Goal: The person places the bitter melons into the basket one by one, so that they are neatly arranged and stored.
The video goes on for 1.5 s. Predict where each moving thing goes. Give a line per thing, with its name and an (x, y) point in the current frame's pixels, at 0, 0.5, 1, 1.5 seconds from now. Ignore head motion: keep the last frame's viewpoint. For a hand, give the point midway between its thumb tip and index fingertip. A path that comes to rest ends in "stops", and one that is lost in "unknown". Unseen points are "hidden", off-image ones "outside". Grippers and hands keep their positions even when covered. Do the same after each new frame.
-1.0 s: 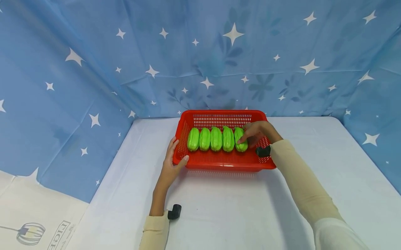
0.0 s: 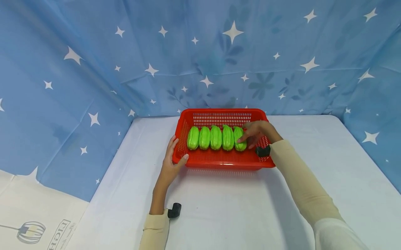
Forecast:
right hand: (242, 135) (243, 136) (244, 135) (248, 126)

